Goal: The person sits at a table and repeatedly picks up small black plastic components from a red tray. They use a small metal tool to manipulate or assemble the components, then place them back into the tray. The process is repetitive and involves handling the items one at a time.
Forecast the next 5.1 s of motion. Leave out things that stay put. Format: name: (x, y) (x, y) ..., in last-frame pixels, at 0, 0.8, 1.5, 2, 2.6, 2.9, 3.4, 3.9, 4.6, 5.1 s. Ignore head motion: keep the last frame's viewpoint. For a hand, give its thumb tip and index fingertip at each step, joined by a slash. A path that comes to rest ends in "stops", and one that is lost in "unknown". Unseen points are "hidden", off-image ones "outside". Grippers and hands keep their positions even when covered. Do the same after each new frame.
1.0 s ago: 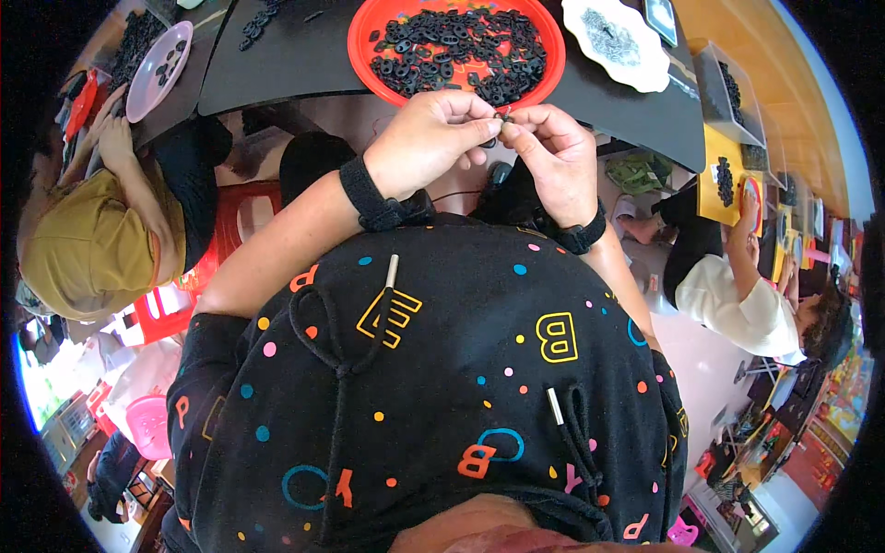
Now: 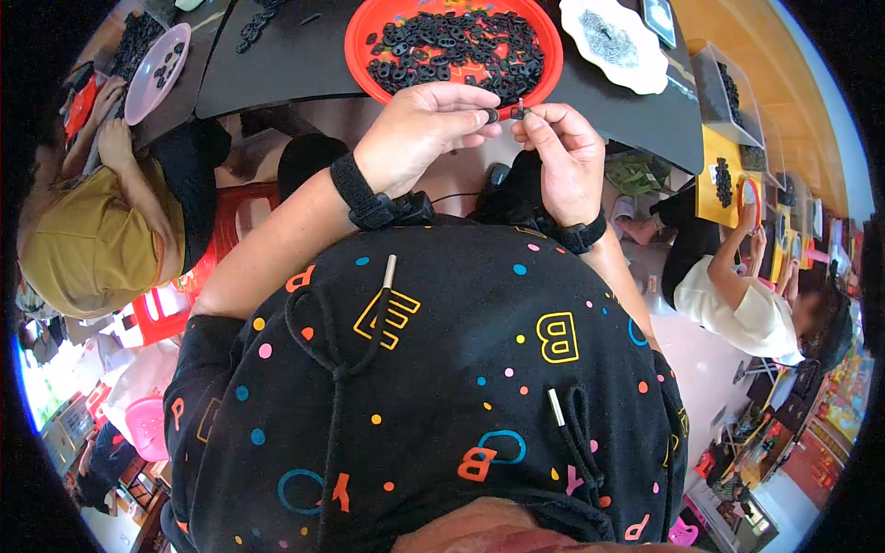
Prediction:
black plastic oval ring piece: (491, 115) hidden hidden hidden (493, 106) (500, 131) (498, 138) (495, 137) (480, 119) (487, 119)
small black plastic clip piece: (519, 113) (500, 127) (500, 130) (498, 133) (497, 133) (512, 128) (505, 136) (503, 137) (497, 138) (495, 140)
left hand: (482, 110)/(497, 101) (471, 99)/(484, 87) (477, 107)/(488, 103) (468, 91)/(482, 88) (475, 104)/(493, 93) (489, 125)/(507, 115) (489, 129)/(507, 127) (485, 124)/(498, 128) (474, 117)/(486, 102) (479, 129)/(495, 108)
right hand: (532, 116)/(524, 114) (516, 130)/(508, 128) (516, 135)/(508, 132) (514, 137)/(505, 135) (513, 136)/(506, 134) (523, 134)/(519, 127) (517, 141)/(512, 137) (512, 145)/(507, 140) (512, 143)/(506, 141) (508, 144)/(503, 146)

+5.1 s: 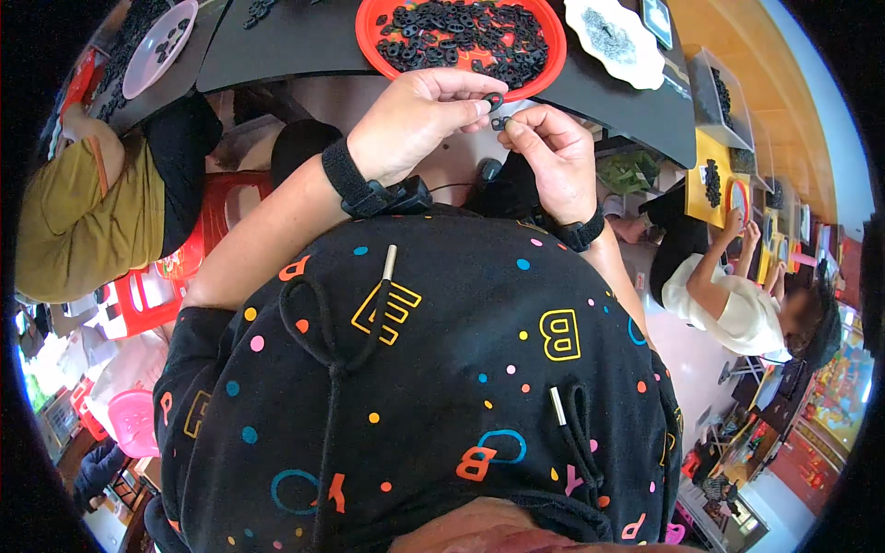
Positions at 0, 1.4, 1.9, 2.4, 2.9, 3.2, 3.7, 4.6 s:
black plastic oval ring piece: (494, 101) (502, 127) (501, 132) (501, 142) (503, 146) (502, 144) (510, 141) (510, 138)
small black plastic clip piece: (499, 123) (502, 136) (500, 140) (504, 146) (506, 150) (505, 148) (513, 145) (513, 142)
left hand: (486, 109)/(501, 92) (494, 120)/(500, 107) (495, 123)/(501, 109) (497, 135)/(503, 119) (498, 140)/(506, 124) (499, 137)/(506, 120) (499, 133)/(510, 116) (495, 133)/(495, 134)
right hand: (512, 127)/(507, 129) (494, 146)/(496, 115) (489, 151)/(492, 120) (486, 155)/(491, 136) (483, 158)/(493, 145) (482, 157)/(491, 141) (490, 152)/(500, 136) (494, 149)/(502, 129)

